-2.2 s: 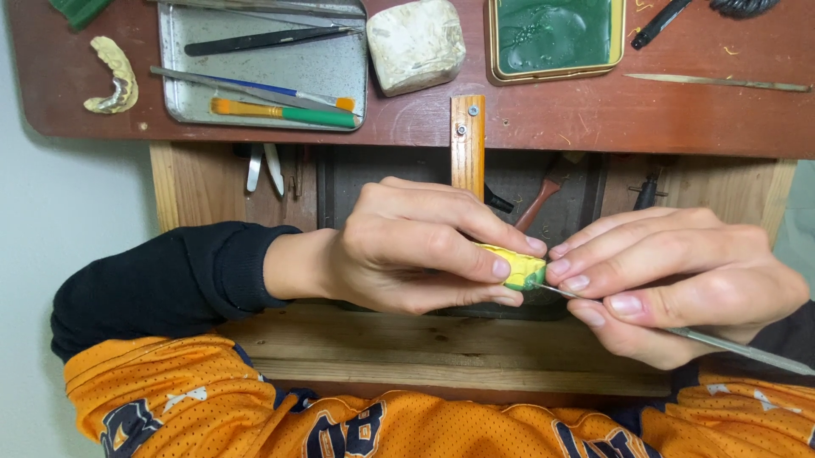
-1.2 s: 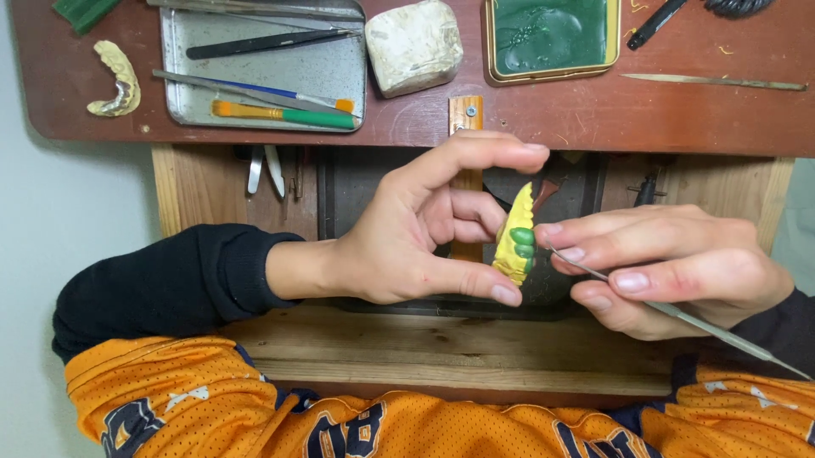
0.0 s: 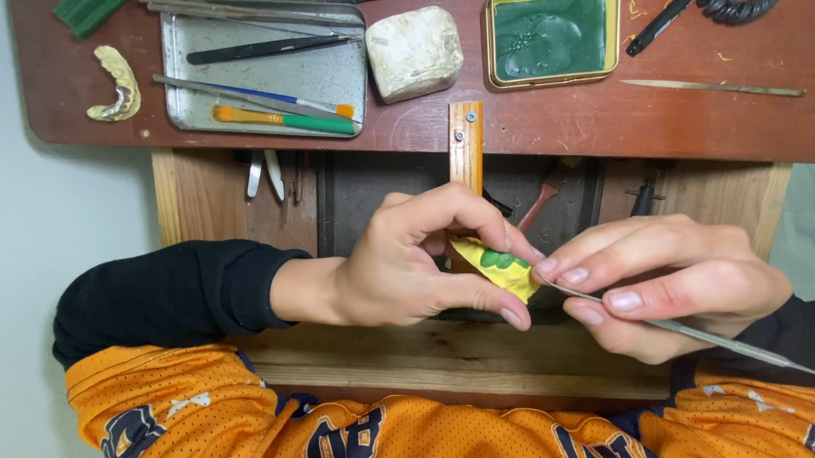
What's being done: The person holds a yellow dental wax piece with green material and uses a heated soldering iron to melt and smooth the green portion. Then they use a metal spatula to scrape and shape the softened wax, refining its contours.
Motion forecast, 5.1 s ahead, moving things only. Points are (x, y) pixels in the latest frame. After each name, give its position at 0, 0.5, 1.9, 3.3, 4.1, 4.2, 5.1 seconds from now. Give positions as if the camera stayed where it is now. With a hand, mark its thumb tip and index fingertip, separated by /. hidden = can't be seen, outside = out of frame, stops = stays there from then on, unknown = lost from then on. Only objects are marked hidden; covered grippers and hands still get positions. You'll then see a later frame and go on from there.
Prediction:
yellow dental model with green wax: (499, 267) (504, 285) (503, 293) (503, 283) (503, 285) (503, 285) (493, 287)
double-ended metal wax spatula: (681, 328) (682, 356) (680, 349) (665, 349) (661, 349) (661, 349) (672, 353)
left hand: (516, 327)/(498, 249) (515, 341)/(508, 266) (511, 349)/(505, 273) (520, 335)/(507, 269) (522, 334)/(508, 269) (521, 335)/(504, 271) (529, 335)/(509, 271)
right hand: (570, 313)/(610, 301) (551, 327)/(598, 331) (548, 330)/(597, 332) (550, 317)/(598, 321) (548, 318)/(595, 317) (545, 319)/(597, 318) (563, 321)/(605, 322)

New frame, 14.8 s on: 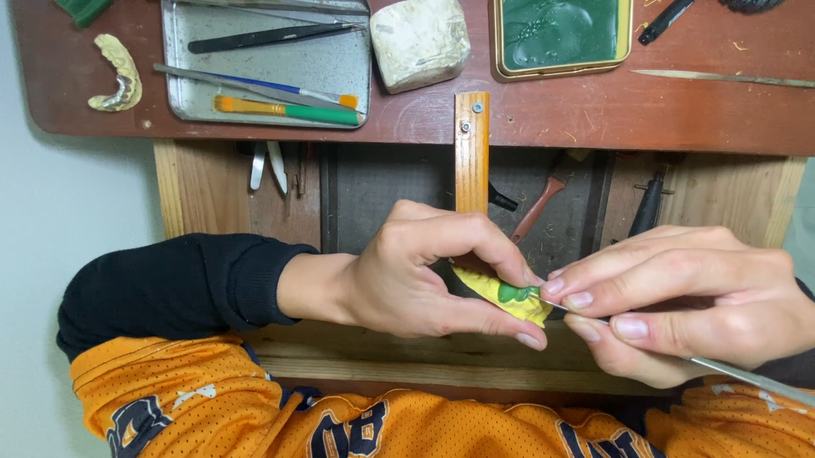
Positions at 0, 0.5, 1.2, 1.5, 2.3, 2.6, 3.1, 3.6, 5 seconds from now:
yellow dental model with green wax: (507, 294) (506, 293) (508, 292) (511, 272) (533, 286) (534, 275) (532, 276) (533, 277) (532, 292)
double-ended metal wax spatula: (690, 359) (689, 356) (696, 356) (739, 316) (715, 316) (717, 314) (713, 312) (712, 314) (713, 319)
left hand: (530, 347)/(520, 280) (531, 347)/(519, 281) (531, 344)/(525, 280) (513, 329)/(537, 232) (518, 280)/(553, 230) (529, 310)/(545, 253) (527, 307)/(547, 254) (526, 304)/(545, 255) (529, 325)/(548, 269)
right hand: (584, 315)/(622, 327) (583, 321)/(608, 319) (590, 313)/(626, 326) (740, 350)/(658, 283) (570, 293)/(681, 303) (560, 292)/(681, 302) (565, 299)/(678, 301) (563, 299)/(678, 300) (562, 310)/(677, 306)

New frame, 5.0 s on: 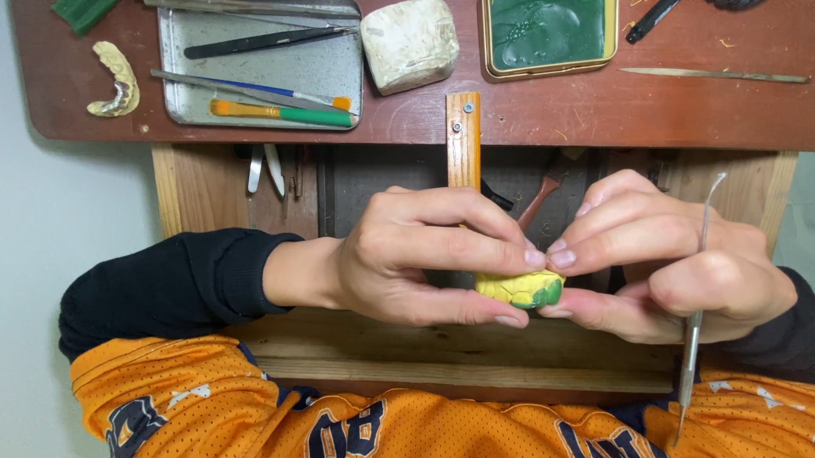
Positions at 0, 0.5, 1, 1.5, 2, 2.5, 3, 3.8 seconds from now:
yellow dental model with green wax: (520, 288) (517, 288) (517, 287) (522, 280) (521, 280) (520, 280) (523, 275) (519, 214)
double-ended metal wax spatula: (697, 310) (692, 309) (695, 310) (697, 311) (696, 310) (695, 309) (693, 302) outside
left hand: (517, 319)/(533, 263) (521, 324)/(533, 264) (522, 320)/(534, 264) (519, 310)/(534, 265) (517, 314)/(533, 262) (519, 314)/(531, 265) (514, 301)/(527, 251) (508, 244)/(532, 196)
right hand: (551, 306)/(662, 298) (553, 307)/(661, 296) (550, 303)/(663, 299) (547, 299)/(664, 298) (550, 301)/(664, 298) (549, 299)/(663, 299) (549, 297)/(658, 294) (746, 75)/(759, 60)

